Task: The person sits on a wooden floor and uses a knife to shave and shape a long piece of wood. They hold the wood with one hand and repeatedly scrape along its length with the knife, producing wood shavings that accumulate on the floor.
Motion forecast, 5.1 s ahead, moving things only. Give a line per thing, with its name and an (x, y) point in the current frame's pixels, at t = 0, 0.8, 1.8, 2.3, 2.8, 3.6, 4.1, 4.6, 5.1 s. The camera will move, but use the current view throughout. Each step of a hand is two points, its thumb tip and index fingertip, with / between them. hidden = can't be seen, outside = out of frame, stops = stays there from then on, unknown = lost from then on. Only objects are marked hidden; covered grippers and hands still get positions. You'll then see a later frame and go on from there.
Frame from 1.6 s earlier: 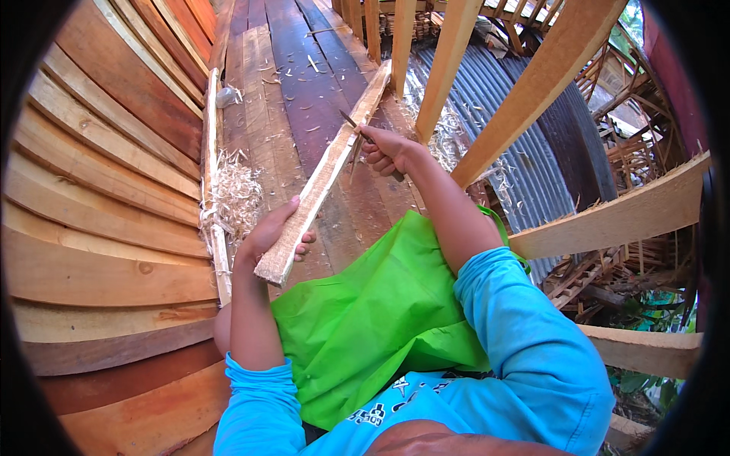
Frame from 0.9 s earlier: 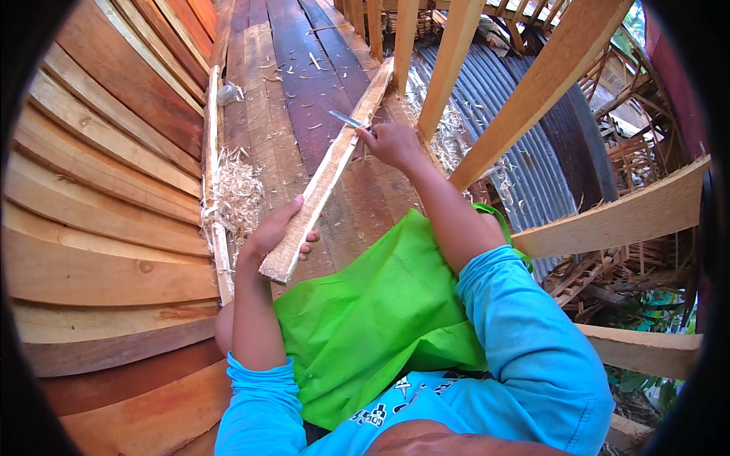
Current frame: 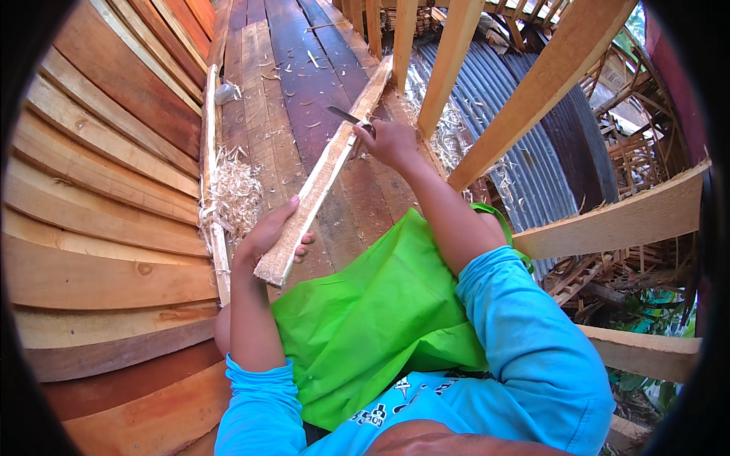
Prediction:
knife with dark handle: (360, 124) (358, 115) (368, 120) (364, 118) (370, 120) (373, 118) (373, 115) (373, 116) (364, 146)
right hand: (357, 130)/(379, 138) (364, 118)/(375, 145) (368, 117)/(383, 136) (368, 117)/(385, 131) (367, 117)/(379, 138) (374, 110)/(388, 129) (371, 113)/(388, 128) (375, 118)/(389, 129) (369, 138)/(403, 148)

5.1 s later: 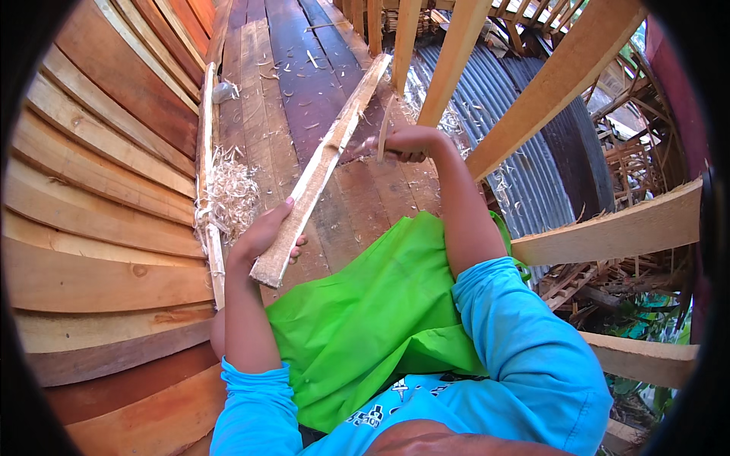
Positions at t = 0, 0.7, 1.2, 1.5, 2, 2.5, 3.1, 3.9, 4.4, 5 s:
knife with dark handle: (363, 149) (344, 118) (309, 179) (320, 183) (324, 185) (325, 179) (326, 177) (330, 183) (337, 153) (350, 139)
long curled wood shaving: (383, 128) (343, 148) (320, 183) (322, 182) (321, 178) (342, 165) (366, 112) (247, 157) stops
left hand: (292, 201)/(304, 215) (292, 201)/(303, 215) (276, 183)/(309, 203) (283, 192)/(306, 202) (284, 194)/(306, 204) (283, 194)/(308, 198) (282, 194)/(306, 207) (288, 195)/(310, 209) (294, 190)/(313, 204) (282, 197)/(312, 206)
right hand: (368, 142)/(401, 153) (351, 131)/(354, 123) (334, 180)/(309, 175) (335, 186)/(320, 170) (317, 166)/(309, 162) (351, 160)/(343, 156) (383, 95)/(381, 93) (334, 136)/(339, 125) (360, 162)/(361, 157) (353, 152)/(356, 147)

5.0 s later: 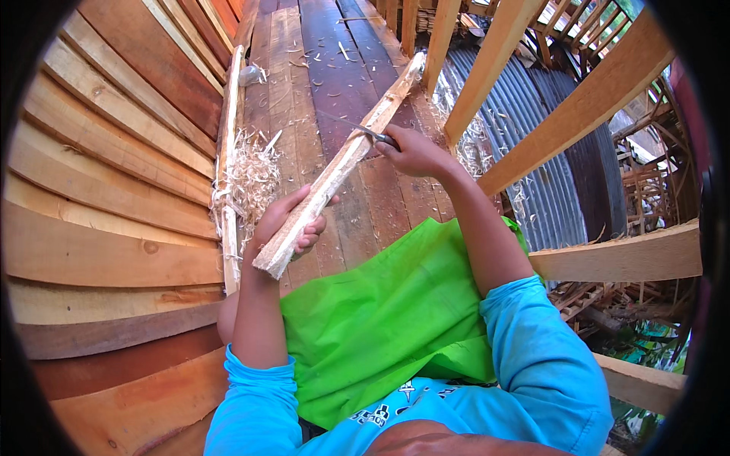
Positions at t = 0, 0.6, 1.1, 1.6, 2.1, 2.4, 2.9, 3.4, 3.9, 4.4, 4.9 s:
long pale wooden stick: (342, 163) (347, 155) (363, 161) (366, 159) (365, 159) (362, 158) (369, 159) (369, 161) (360, 166) (351, 159) (364, 160)
knife with dark handle: (376, 136) (368, 142) (379, 151) (364, 166) (368, 154) (362, 165) (366, 164) (362, 175) (349, 183) (368, 147) (373, 144)
left hand: (305, 187)/(335, 199) (312, 181)/(337, 198) (323, 192)/(345, 214) (333, 194)/(349, 218) (339, 188)/(351, 208) (342, 193)/(352, 208) (341, 193)/(355, 211) (334, 196)/(347, 218) (327, 197)/(339, 219) (329, 198)/(344, 208) (343, 198)/(355, 207)
right hand: (379, 149)/(382, 144) (376, 153)/(383, 155) (389, 142)/(398, 163) (386, 153)/(398, 171) (390, 148)/(395, 166) (384, 155)/(391, 176) (388, 151)/(396, 170) (381, 159)/(393, 179) (369, 175)/(381, 188) (385, 147)/(393, 163) (389, 137)/(397, 153)

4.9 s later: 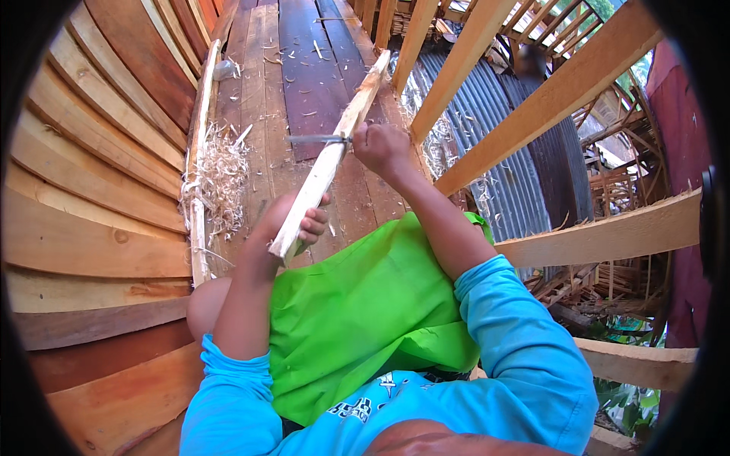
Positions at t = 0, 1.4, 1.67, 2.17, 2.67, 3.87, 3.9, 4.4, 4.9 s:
long pale wooden stick: (333, 153) (323, 158) (323, 159) (319, 163) (323, 165) (334, 163) (335, 163) (322, 160) (318, 159)
knife with dark handle: (342, 139) (344, 136) (341, 135) (335, 144) (338, 145) (382, 117) (385, 110) (354, 133) (341, 144)
left hand: (311, 190)/(323, 199) (300, 195)/(315, 203) (301, 196)/(314, 205) (296, 196)/(309, 208) (302, 200)/(315, 212) (307, 202)/(321, 215) (313, 202)/(327, 216) (299, 197)/(312, 205) (297, 192)/(310, 200)
right hand: (358, 132)/(365, 149) (359, 127)/(363, 141) (358, 127)/(365, 140) (358, 127)/(366, 142) (367, 129)/(375, 138) (379, 127)/(384, 136) (391, 123)/(394, 133) (368, 127)/(376, 144) (359, 125)/(365, 144)

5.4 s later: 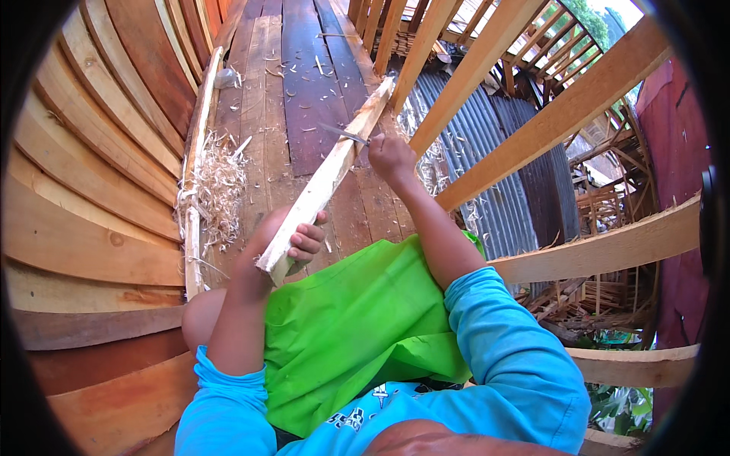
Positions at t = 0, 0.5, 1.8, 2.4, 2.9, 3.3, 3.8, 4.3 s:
knife with dark handle: (360, 140) (353, 149) (342, 156) (361, 135) (353, 146) (340, 157) (335, 153) (319, 188)
left hand: (304, 206)/(320, 216) (307, 211)/(322, 224) (291, 210)/(304, 224) (298, 200)/(314, 224) (310, 196)/(326, 220) (284, 189)/(301, 220) (296, 188)/(312, 215) (297, 192)/(312, 215)
right hand: (378, 135)/(381, 152) (366, 140)/(369, 160) (360, 146)/(365, 165) (370, 131)/(370, 153) (360, 149)/(365, 167) (350, 168)/(347, 170) (344, 164)/(341, 167) (335, 174)/(345, 197)

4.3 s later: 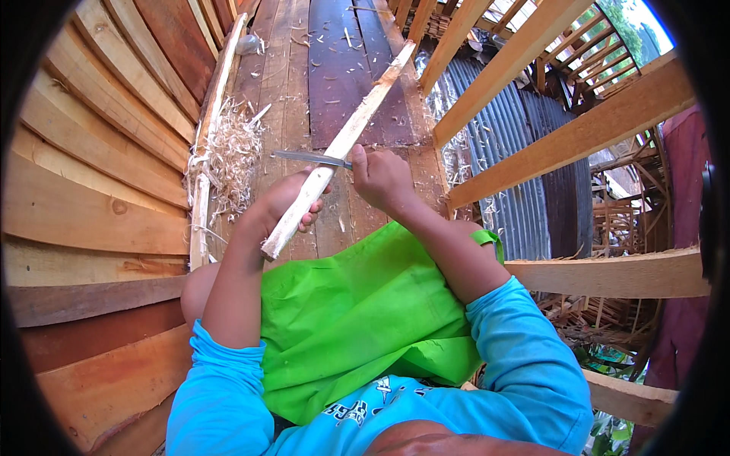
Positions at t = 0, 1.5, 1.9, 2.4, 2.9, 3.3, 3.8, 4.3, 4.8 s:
knife with dark handle: (339, 163) (344, 140) (369, 123) (405, 98) (384, 108) (376, 114) (369, 112) (405, 90) (394, 114)
left hand: (315, 166)/(328, 191) (312, 176)/(324, 194) (317, 178)/(327, 196) (318, 174)/(328, 196) (316, 175)/(325, 196) (316, 180)/(326, 194) (317, 181)/(327, 195) (314, 172)/(326, 195) (314, 178)/(326, 192)
right hand: (358, 151)/(366, 175) (362, 132)/(371, 153) (387, 116)/(391, 136) (417, 100)/(418, 120) (393, 106)/(390, 128) (370, 119)/(389, 145) (372, 115)/(387, 145) (409, 95)/(424, 126) (418, 126)/(428, 134)

